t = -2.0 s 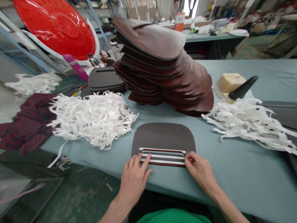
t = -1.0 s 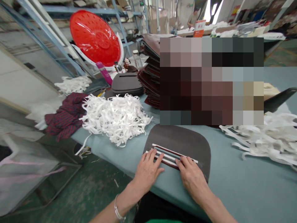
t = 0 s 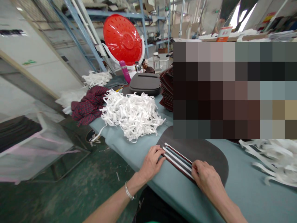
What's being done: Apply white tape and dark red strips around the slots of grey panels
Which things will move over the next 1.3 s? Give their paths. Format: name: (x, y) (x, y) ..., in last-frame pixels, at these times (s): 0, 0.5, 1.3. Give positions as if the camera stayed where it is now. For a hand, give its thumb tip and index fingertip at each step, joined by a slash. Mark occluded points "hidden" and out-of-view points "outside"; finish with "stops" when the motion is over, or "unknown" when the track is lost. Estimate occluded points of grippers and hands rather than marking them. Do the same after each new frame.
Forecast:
left hand: (164, 158)/(166, 153) (163, 157)/(166, 147) (165, 158)/(169, 150)
right hand: (194, 167)/(194, 170) (169, 153)/(165, 151) (213, 195)/(205, 185)

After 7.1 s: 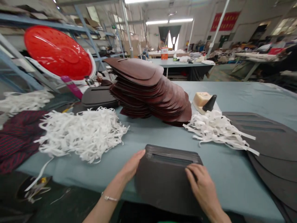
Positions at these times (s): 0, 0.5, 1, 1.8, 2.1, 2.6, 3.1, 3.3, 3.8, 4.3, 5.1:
grey slotted panel with dark red reverse: (168, 178) (171, 182) (169, 181) (168, 182) (167, 183) (169, 181) (170, 185) (171, 183) (169, 172) stops
left hand: (146, 151)/(152, 152) (153, 157)/(153, 153) (141, 164)/(143, 161) (144, 163)/(147, 162) (141, 169)/(146, 166) (150, 159)/(149, 155) (148, 153)/(145, 151) (149, 158)/(146, 152) (146, 154)/(145, 152) (195, 134)/(201, 133) (172, 133)/(170, 135)
right hand: (187, 173)/(186, 170) (195, 162)/(196, 163) (200, 164)/(193, 160) (198, 171)/(193, 165) (198, 173)/(191, 164) (194, 165)/(194, 158) (187, 161)/(190, 158) (189, 161)/(190, 157) (206, 153)/(203, 152) (203, 138)/(199, 133) (193, 139)/(194, 136)

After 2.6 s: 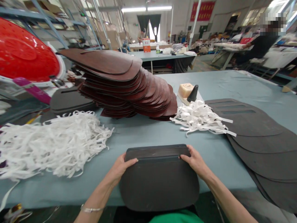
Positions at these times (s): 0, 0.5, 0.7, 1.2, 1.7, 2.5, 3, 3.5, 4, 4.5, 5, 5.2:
grey slotted panel with dark red reverse: (159, 177) (162, 179) (163, 178) (161, 167) (160, 178) stops
white tape strip: hidden hidden hidden hidden hidden (152, 119) (157, 132) (160, 137) (181, 147) (153, 155) (150, 155) (153, 152)
white tape strip: hidden hidden hidden hidden hidden (154, 114) (152, 128) (167, 131) (137, 122) (139, 130) stops
left hand: (137, 159)/(138, 155) (136, 153)/(133, 152) (138, 158)/(134, 152) (134, 154)/(134, 152) (181, 126)/(187, 124) (158, 129)/(157, 131) (152, 125)/(157, 127) (165, 132)/(167, 135) (130, 116)/(130, 117) (147, 153)/(145, 158) (134, 156)/(134, 160) (134, 152)/(134, 155)
right hand: (182, 156)/(181, 149) (176, 154)/(178, 150) (178, 153)/(179, 149) (193, 143)/(189, 142) (188, 128)/(184, 124) (179, 131)/(180, 128) (166, 139)/(165, 141) (164, 141)/(161, 142) (182, 138)/(181, 141) (172, 152)/(173, 157) (178, 155)/(179, 158) (179, 154)/(185, 159)

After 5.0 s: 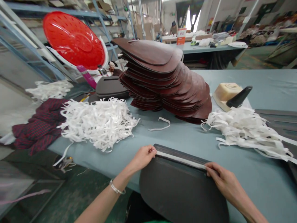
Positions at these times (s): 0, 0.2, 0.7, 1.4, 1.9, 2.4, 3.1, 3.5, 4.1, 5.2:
grey slotted panel with dark red reverse: (183, 187) (183, 187) (183, 187) (183, 187) (183, 187) (183, 187) (171, 181) (174, 183) stops
white tape strip: (180, 160) (182, 157) (184, 155) (187, 154) (186, 153) (174, 153) (182, 149) stops
left hand: (156, 151)/(155, 155) (157, 148)/(156, 151) (156, 147)/(155, 149) (158, 147)/(155, 151) (168, 161)/(173, 153) (159, 156)/(160, 148) (157, 153)/(160, 144) (157, 153)/(160, 145) (156, 154)/(162, 147) (174, 164)/(180, 156)
right hand: (207, 168)/(206, 171) (208, 167)/(213, 174) (211, 164)/(213, 171) (214, 164)/(214, 171) (192, 165)/(185, 156) (175, 152)/(180, 155) (176, 159)/(172, 153) (208, 173)/(204, 171) (183, 156)/(179, 156) (195, 170)/(188, 163)

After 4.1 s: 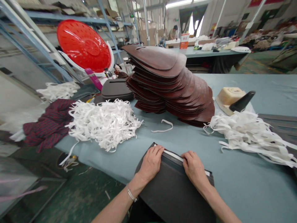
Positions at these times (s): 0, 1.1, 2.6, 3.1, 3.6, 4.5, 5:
grey slotted panel with dark red reverse: (175, 185) (178, 186) (179, 174) (183, 179) stops
left hand: (159, 156)/(165, 149) (177, 166)/(183, 158) (157, 139)/(161, 137) (127, 137)/(124, 129) (129, 134)/(126, 127) (150, 140)/(149, 133) (168, 148)/(168, 152)
right hand: (185, 158)/(181, 158) (198, 173)/(190, 166) (204, 168)/(200, 161) (144, 135)/(142, 135) (134, 129)/(131, 127) (179, 146)/(175, 148) (180, 150)/(176, 151)

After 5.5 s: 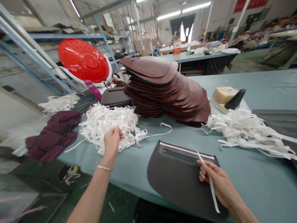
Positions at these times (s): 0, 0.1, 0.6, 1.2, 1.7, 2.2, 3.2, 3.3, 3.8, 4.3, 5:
white tape strip: (209, 177) (199, 178) (183, 175) (180, 168) (182, 167) (183, 165) (183, 166) (182, 165) (182, 165) (183, 165) (187, 167)
left hand: (119, 126)/(122, 130) (137, 133)/(139, 132) (167, 168)/(167, 174) (160, 159)/(162, 161) (159, 161)/(160, 162) (158, 160)/(159, 161) (158, 160)/(159, 161) (158, 160)/(158, 161) (161, 169)/(168, 160) (168, 172)/(176, 163) (179, 167)/(183, 162)
right hand: (204, 163)/(198, 162) (192, 166)/(187, 167) (197, 178)/(196, 183) (202, 176)/(200, 176) (203, 175)/(206, 177) (205, 172)/(208, 177) (205, 172)/(208, 177) (204, 171)/(208, 177) (208, 172)/(209, 177) (210, 174)/(210, 178) (212, 176)/(212, 174)

